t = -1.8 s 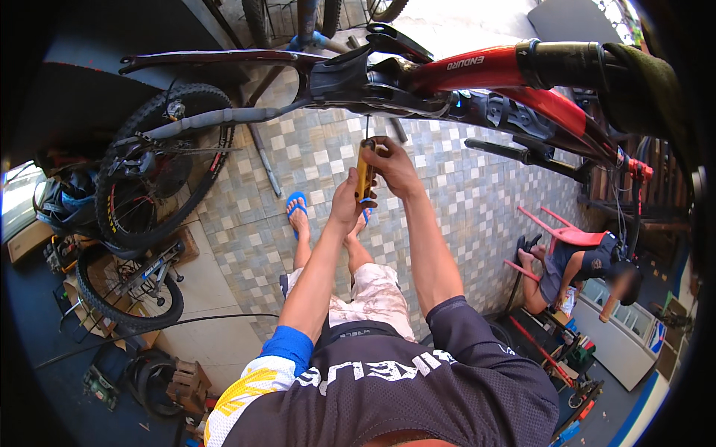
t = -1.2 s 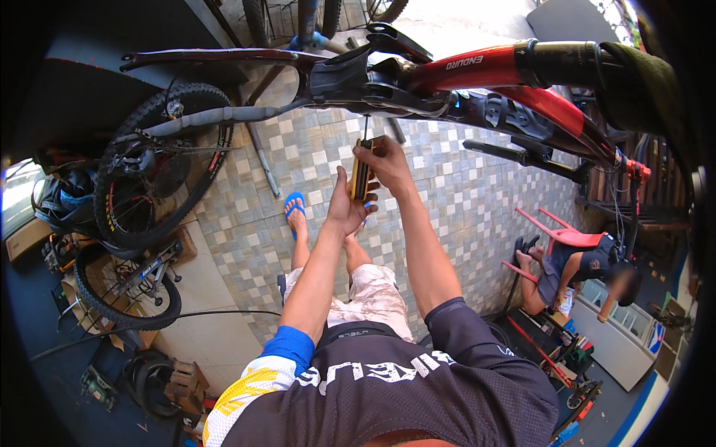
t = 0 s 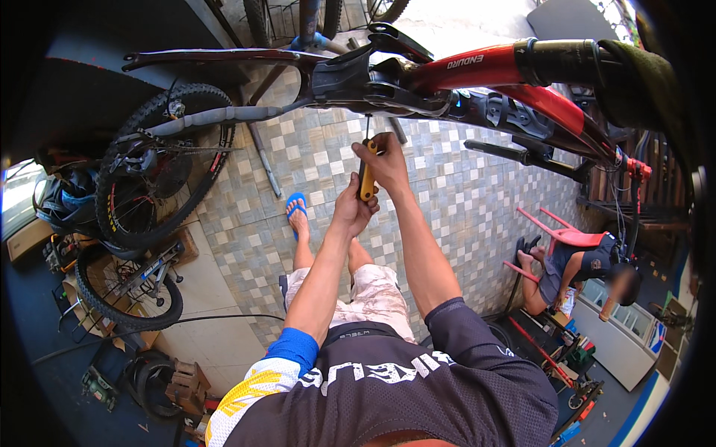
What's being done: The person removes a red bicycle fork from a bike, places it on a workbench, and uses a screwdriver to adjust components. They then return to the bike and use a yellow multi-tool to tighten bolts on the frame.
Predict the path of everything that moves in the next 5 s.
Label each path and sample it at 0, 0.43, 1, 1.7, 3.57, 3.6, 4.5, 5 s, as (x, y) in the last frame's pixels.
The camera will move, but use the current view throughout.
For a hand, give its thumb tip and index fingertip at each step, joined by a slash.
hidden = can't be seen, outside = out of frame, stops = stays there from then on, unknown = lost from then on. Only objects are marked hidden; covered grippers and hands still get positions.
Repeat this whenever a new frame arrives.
left hand: (349, 171)/(371, 179) (346, 170)/(372, 179) (342, 171)/(361, 181) (343, 168)/(369, 176) (371, 128)/(367, 123) (372, 126)/(367, 122) (368, 121)/(373, 119) (361, 117)/(372, 119)
right hand: (356, 146)/(371, 141) (354, 142)/(367, 141) (358, 141)/(359, 139) (359, 150)/(371, 143) (354, 151)/(365, 159) (355, 150)/(365, 157) (353, 159)/(356, 154) (352, 168)/(363, 158)

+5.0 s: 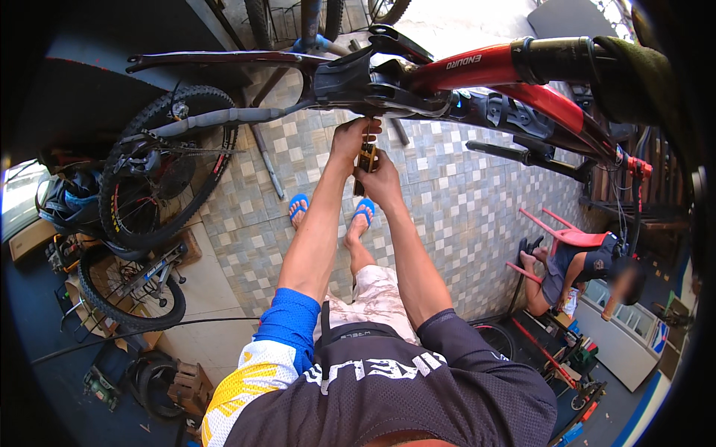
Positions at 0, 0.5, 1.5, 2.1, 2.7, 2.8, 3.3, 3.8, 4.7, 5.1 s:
yellow folding multi-tool: (366, 164) (373, 167) (361, 186) (366, 249) (358, 286) (351, 304) (309, 348) (282, 401) (229, 424) (250, 416)
small black pivot bolt: hidden hidden (361, 135) (292, 202) (285, 378) (290, 399) outside outside outside hidden
left hand: (365, 118)/(375, 120) (372, 120)/(372, 121) (359, 140)/(363, 141) (293, 211)/(287, 203) (294, 382)/(275, 380) (299, 398)/(282, 398) outside outside outside outside
right hand: (355, 169)/(366, 159) (359, 167)/(366, 160) (354, 192)/(364, 175) (348, 254)/(359, 247) (340, 298)/(352, 288) (337, 315)/(348, 305) (306, 360)/(309, 349) (286, 405)/(287, 400) (235, 428)/(232, 422) (252, 419)/(251, 414)

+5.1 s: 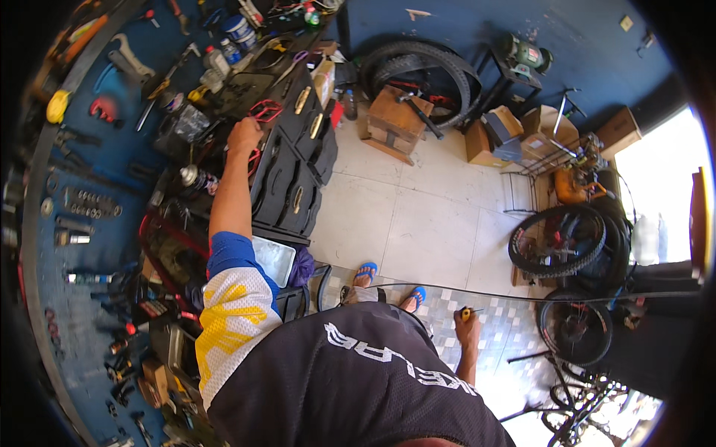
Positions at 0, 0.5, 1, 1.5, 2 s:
yellow folding multi-tool: (465, 315) (457, 333) (450, 394) (477, 407) (519, 426)
left hand: (264, 133)/(261, 127) (317, 141)/(314, 143) (468, 370)/(468, 363) (503, 379)/(502, 373) (547, 404)/(546, 399)
right hand: (458, 311)/(463, 315) (449, 328)/(453, 331) (446, 394)/(449, 395) (474, 409)/(480, 406) (525, 424)/(522, 421)

